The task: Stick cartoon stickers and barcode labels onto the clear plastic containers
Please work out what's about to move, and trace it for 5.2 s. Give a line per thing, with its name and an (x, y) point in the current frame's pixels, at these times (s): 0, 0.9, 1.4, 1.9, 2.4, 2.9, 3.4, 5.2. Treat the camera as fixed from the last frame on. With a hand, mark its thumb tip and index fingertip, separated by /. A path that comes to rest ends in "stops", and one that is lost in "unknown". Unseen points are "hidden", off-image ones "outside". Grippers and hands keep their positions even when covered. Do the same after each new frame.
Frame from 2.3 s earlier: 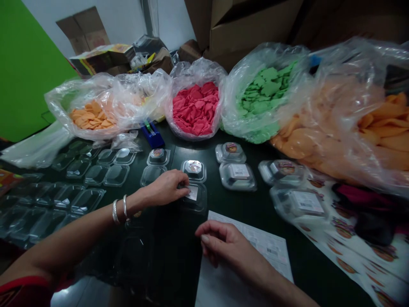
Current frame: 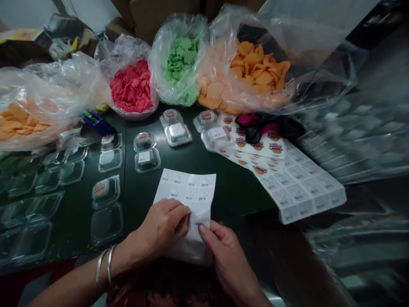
white barcode label sheet: (185, 211) (167, 193) (167, 193) (167, 193) (167, 193) (167, 193) (202, 200) (157, 195)
small white barcode label: (194, 218) (166, 189) (110, 212) (95, 222) (98, 221) stops
left hand: (183, 215)/(187, 220) (158, 196)/(162, 198) (96, 211)/(99, 215) (84, 223)/(91, 226) (85, 224)/(94, 227) (93, 227)/(106, 219) (211, 201)/(206, 178) (115, 175)/(122, 180)
right hand: (196, 225)/(186, 222) (162, 186)/(176, 203) (111, 217)/(118, 225) (119, 223)/(116, 213) (112, 230)/(99, 225) (112, 241)/(102, 230) (233, 169)/(230, 165) (135, 167)/(143, 188)

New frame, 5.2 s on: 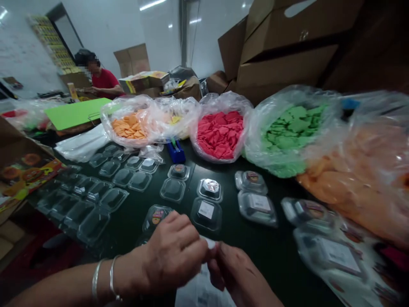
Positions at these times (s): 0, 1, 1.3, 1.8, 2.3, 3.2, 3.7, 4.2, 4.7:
white barcode label sheet: (201, 286) (201, 286) (201, 286) (201, 286) (201, 286) (201, 286) (201, 286) (201, 286) outside
clear clamshell container with cartoon sticker: (208, 204) (208, 204) (208, 204) (208, 204) (208, 204) (225, 205) (235, 185) stops
clear clamshell container with cartoon sticker: (155, 229) (155, 229) (155, 229) (155, 229) (151, 241) (175, 188) (175, 188) (188, 180) (188, 180)
clear clamshell container with cartoon sticker: (175, 182) (175, 182) (175, 182) (178, 178) (192, 181) (207, 179) (208, 183) (211, 184) (211, 184)
small white barcode label: (146, 257) (146, 257) (146, 257) (146, 257) (145, 258) hidden hidden hidden (187, 184)
small white barcode label: (210, 245) (174, 185) (175, 186) (183, 186) (191, 185) (209, 184) (210, 187) stops
left hand: (198, 245)/(199, 252) (169, 181)/(170, 182) (169, 184)/(170, 184) (172, 185)/(173, 180) (150, 247)/(159, 214) (205, 197)/(210, 181) (203, 201)/(214, 195) (191, 185)/(192, 176) outside
right hand: (220, 247)/(215, 279) (192, 196)/(190, 194) (183, 196)/(181, 188) (176, 194)/(175, 182) (191, 195)/(191, 184) (211, 222)/(216, 207) (232, 199)/(225, 185) (233, 266)/(226, 245) outside

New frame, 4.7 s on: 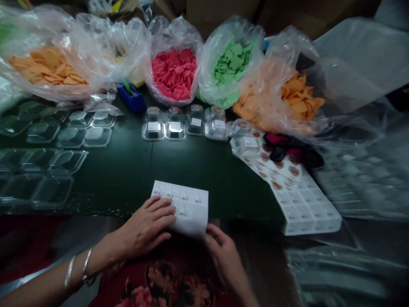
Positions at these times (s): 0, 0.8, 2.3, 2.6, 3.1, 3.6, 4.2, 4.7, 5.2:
white barcode label sheet: (180, 209) (157, 206) (133, 190) stops
clear clamshell container: (100, 129) (100, 129) (100, 129) (100, 129) (118, 138) (122, 139) stops
small white barcode label: hidden (152, 201) (96, 165) (85, 151) (99, 139) (114, 144) (118, 146) stops
left hand: (170, 233)/(178, 222) (147, 203)/(151, 200) (85, 169)/(91, 160) (75, 148)/(79, 151) (92, 139)/(98, 141) (108, 143)/(113, 146) (112, 144)/(117, 148) (113, 146)/(118, 148) (120, 153)/(125, 155)
right hand: (202, 234)/(197, 225) (146, 198)/(144, 201) (90, 164)/(110, 178) (79, 149)/(92, 158) (121, 156)/(113, 132) (125, 156)/(117, 129) (125, 156)/(116, 130) (123, 152)/(117, 147) (146, 145)/(146, 143)

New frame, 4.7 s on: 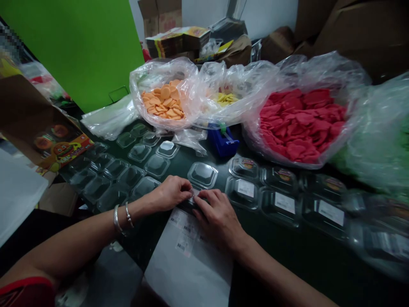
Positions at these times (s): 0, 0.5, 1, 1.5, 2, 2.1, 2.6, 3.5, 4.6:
white barcode label sheet: (192, 264) (192, 264) (186, 299) (189, 294) (196, 302) (198, 301) (190, 278) (187, 287) (208, 302)
left hand: (189, 194)/(192, 197) (196, 214)/(198, 215) outside/(200, 292) (187, 288)/(201, 284) (227, 298)/(224, 305) (225, 291)/(225, 300) (186, 228)/(190, 231) (203, 265)/(203, 269) (210, 299)/(217, 302)
right hand: (197, 207)/(193, 199) (235, 222)/(233, 213) outside outside outside outside (234, 273)/(232, 253) (212, 281)/(214, 299) outside

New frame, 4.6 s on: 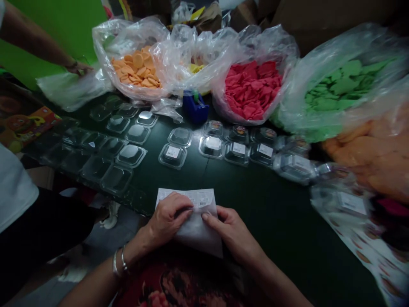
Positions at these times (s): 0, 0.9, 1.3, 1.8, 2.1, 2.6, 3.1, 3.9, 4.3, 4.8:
white barcode label sheet: (190, 218) (194, 224) (191, 221) (185, 216) (185, 216) (185, 216) (185, 216) (185, 216) (185, 216) (198, 222)
small white barcode label: hidden (191, 202) (197, 205) (171, 173) (171, 182) (102, 181) (108, 177) (116, 177) (119, 177) (119, 174)
left hand: (191, 210)/(195, 210) (191, 205)/(194, 206) (188, 202)/(192, 208) (163, 176)/(168, 179) (164, 190)/(168, 183) (98, 180)/(103, 183) (96, 177)/(106, 177) (106, 175)/(113, 177) (114, 177)/(123, 174) (178, 215)/(188, 213)
right hand: (201, 215)/(194, 215) (202, 209)/(193, 209) (199, 209)/(194, 216) (198, 192)/(195, 196) (172, 180)/(184, 193) (142, 190)/(145, 190) (138, 192)/(137, 194) (126, 192)/(117, 185) (128, 189)/(123, 186) (206, 216)/(207, 194)

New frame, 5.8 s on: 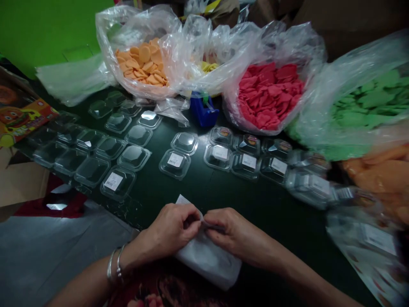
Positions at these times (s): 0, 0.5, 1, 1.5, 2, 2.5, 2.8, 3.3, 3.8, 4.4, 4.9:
white barcode label sheet: (206, 247) (209, 247) (179, 209) (179, 209) (179, 209) (179, 209) (179, 209) (179, 209) (179, 209) (201, 246) (197, 244)
small white barcode label: (201, 221) (199, 222) (175, 182) (151, 150) (140, 129) (137, 130) stops
left hand: (198, 224)/(201, 227) (194, 222)/(196, 228) (172, 192)/(174, 197) (139, 144)/(146, 135) (134, 127)/(137, 131) (133, 126)/(133, 131) (133, 128)/(132, 133) (133, 125)/(130, 132) (135, 133)/(138, 133) (167, 230)/(174, 227) (183, 249)/(176, 252)
right hand: (211, 231)/(220, 241) (217, 228)/(217, 231) (175, 189)/(186, 204) (153, 150)/(163, 157) (138, 122)/(146, 133) (154, 132)/(159, 137) (152, 134)/(157, 138) (142, 138)/(142, 140) (146, 145)/(143, 143) (194, 249)/(197, 250) (179, 251)/(188, 262)

